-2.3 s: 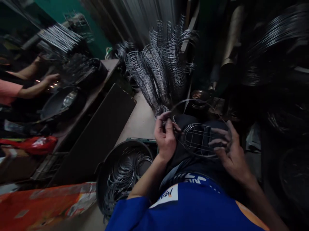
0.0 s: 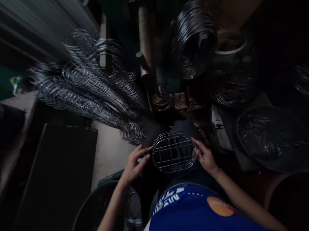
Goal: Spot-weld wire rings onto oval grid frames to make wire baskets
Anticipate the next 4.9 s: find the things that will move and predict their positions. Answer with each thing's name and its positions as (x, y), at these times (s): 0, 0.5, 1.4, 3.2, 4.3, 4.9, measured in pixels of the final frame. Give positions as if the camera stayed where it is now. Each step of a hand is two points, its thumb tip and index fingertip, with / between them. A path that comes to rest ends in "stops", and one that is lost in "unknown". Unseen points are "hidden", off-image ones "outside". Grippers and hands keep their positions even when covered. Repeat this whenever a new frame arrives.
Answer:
oval wire grid basket frame: (174, 152) (188, 162) (173, 140) (183, 140) (171, 128) (173, 128)
bunch of short wire pieces: hidden hidden hidden hidden (221, 112) (180, 129)
left hand: (150, 154)/(153, 147) (177, 164)/(186, 133) (164, 148)/(164, 126) (174, 150)/(175, 135) (161, 136)/(160, 128) (167, 137)/(164, 127)
right hand: (196, 149)/(192, 139) (204, 166)/(201, 153) (241, 146)/(239, 144) unknown

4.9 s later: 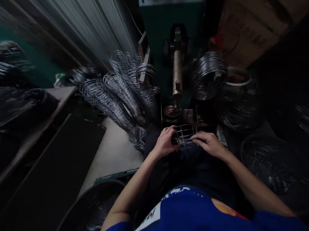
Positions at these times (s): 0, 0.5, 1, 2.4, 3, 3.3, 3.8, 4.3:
oval wire grid basket frame: (184, 137) (176, 124) (175, 120) (172, 113) (173, 113) (171, 117) (177, 121) (179, 118)
bunch of short wire pieces: (192, 139) hidden hidden hidden (197, 125) (186, 129) hidden hidden
left hand: (177, 144)/(177, 135) (171, 132)/(170, 123) (170, 127)/(168, 118) (169, 116)/(166, 107) (164, 122)/(157, 114) (163, 125)/(157, 118) (173, 129)/(169, 119) (175, 126)/(171, 115)
right hand: (193, 140)/(189, 140) (185, 129)/(177, 127) (182, 124)/(176, 121) (181, 111)/(184, 110) (194, 127)/(199, 128) (188, 129)/(187, 128) (182, 126)/(173, 124) (185, 122)/(176, 121)

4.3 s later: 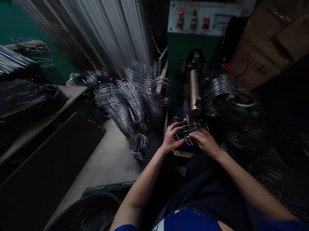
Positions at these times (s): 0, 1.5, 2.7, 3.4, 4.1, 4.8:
oval wire grid basket frame: (190, 132) (186, 128) (188, 137) (188, 131) (186, 125) (186, 136)
bunch of short wire pieces: hidden (207, 140) hidden hidden (206, 133) (221, 159)
left hand: (185, 140)/(183, 129) (177, 135)/(171, 128) (187, 140)/(185, 129) (187, 133)/(184, 123) (183, 131)/(178, 118) (177, 142)/(173, 133)
right hand: (196, 138)/(187, 135) (211, 142)/(209, 140) (195, 140)/(188, 137) (192, 130)/(191, 131) (207, 136)/(208, 128) (217, 158)/(219, 158)

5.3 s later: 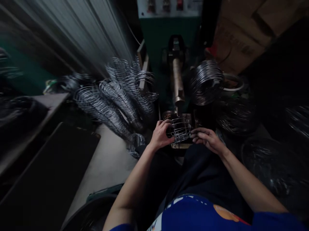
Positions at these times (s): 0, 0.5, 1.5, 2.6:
oval wire grid basket frame: (180, 130) (177, 129) (175, 122) (174, 128)
bunch of short wire pieces: (193, 133) hidden hidden (184, 131)
left hand: (173, 137)/(172, 127) (173, 136)/(172, 126) (173, 125)/(170, 117) (167, 137)/(162, 127)
right hand: (195, 134)/(191, 133) (184, 134)/(176, 132) (181, 120)/(181, 122) (187, 131)/(183, 131)

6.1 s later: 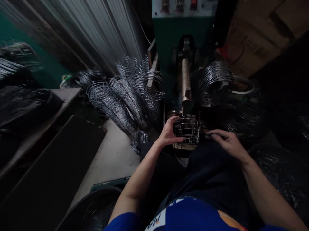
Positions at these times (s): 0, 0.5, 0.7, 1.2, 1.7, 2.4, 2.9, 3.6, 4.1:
oval wire grid basket frame: (186, 130) (184, 129) (184, 128) (182, 125) (183, 122) (181, 118) (180, 114) (186, 117) (180, 126)
left hand: (186, 139)/(178, 117) (185, 137)/(177, 116) (186, 136)/(176, 115) (185, 131)/(175, 111) (184, 125)/(175, 104) (173, 113)/(169, 105) (170, 103)/(171, 105) (188, 133)/(178, 123) (136, 138)/(129, 135)
right hand: (213, 135)/(207, 133) (190, 134)/(183, 130) (190, 133)/(182, 130) (189, 129)/(183, 126) (187, 120)/(188, 118) (196, 107)/(195, 105) unknown

